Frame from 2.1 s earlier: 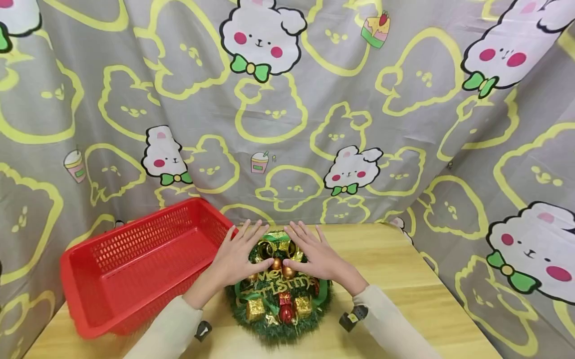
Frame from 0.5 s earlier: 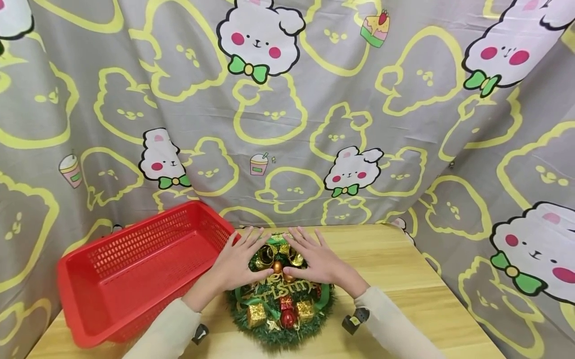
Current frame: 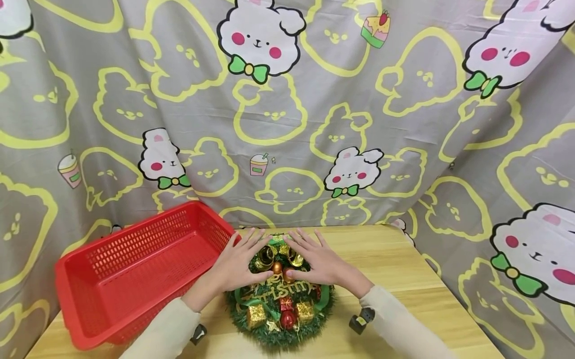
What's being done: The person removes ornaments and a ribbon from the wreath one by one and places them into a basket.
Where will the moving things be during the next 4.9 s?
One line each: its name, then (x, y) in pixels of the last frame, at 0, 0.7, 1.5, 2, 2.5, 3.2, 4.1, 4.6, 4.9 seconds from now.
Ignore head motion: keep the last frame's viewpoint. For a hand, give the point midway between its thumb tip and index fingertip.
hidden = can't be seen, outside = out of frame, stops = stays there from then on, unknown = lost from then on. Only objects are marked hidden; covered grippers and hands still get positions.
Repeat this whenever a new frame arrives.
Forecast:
copper-orange ball ornament: hidden (251, 278) (251, 278) (251, 278) (252, 279) (253, 278) (247, 260) (236, 240) (225, 223)
right hand: (286, 257) (300, 276) (305, 286) stops

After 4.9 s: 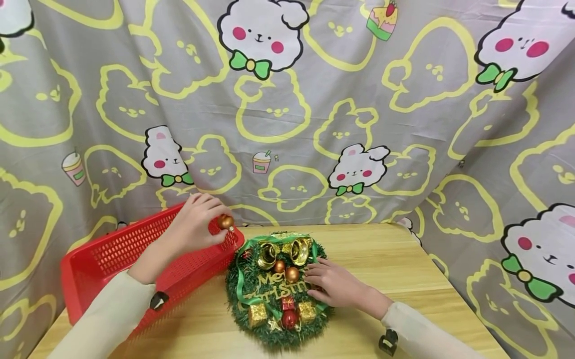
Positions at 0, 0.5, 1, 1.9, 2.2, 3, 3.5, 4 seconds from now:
copper-orange ball ornament: (226, 222) (208, 208) (196, 203) (190, 214) (188, 220) (186, 230) (184, 233) (184, 238)
left hand: (227, 225) (208, 209) (197, 205) (192, 216) (190, 223) (191, 232) (189, 235) (189, 236)

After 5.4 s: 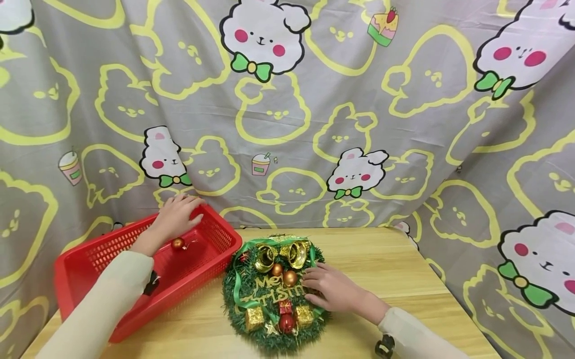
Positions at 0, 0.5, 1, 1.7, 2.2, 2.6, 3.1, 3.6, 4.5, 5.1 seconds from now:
red ball ornament: (287, 322) (287, 322) (287, 322) (287, 322) (287, 322) (288, 321) (288, 322) (284, 319) (275, 304) (258, 269)
left hand: (201, 211) (231, 216) (257, 244) (292, 307) (292, 323) (290, 326) (289, 328) (285, 325) (274, 309) (258, 274)

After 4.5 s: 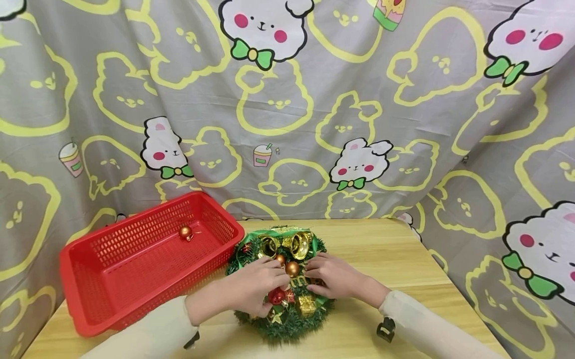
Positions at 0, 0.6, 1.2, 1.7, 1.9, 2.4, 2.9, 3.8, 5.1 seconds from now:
red ball ornament: (277, 296) (260, 261) (234, 232) (219, 220) (212, 214) (198, 205) (186, 205) (192, 217) (194, 226)
left hand: (276, 301) (260, 267) (235, 235) (221, 223) (215, 218) (198, 207) (186, 207) (194, 222) (195, 231)

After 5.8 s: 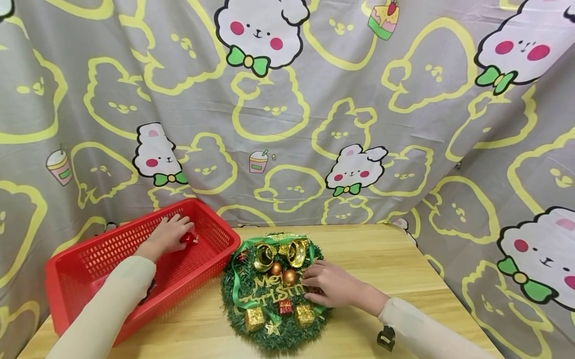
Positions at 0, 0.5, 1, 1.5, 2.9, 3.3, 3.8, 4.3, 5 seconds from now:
left hand: (189, 239) (188, 240) (188, 238) (189, 235) (209, 216) (228, 223) (258, 241) (281, 261) (292, 274)

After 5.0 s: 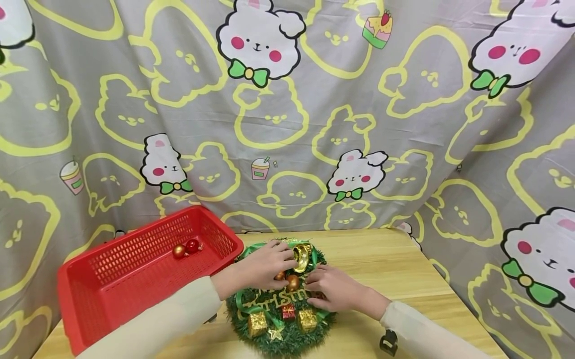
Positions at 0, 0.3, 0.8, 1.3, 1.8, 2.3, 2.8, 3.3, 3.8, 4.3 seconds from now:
copper-orange ball ornament: (293, 282) (293, 282) (293, 282) (292, 283) (293, 283) (290, 282) (288, 280) (282, 275) (273, 264) (259, 246)
left hand: (294, 278) (293, 280) (294, 282) (295, 285) (294, 286) (291, 286) (289, 284) (284, 278) (274, 267) (259, 249)

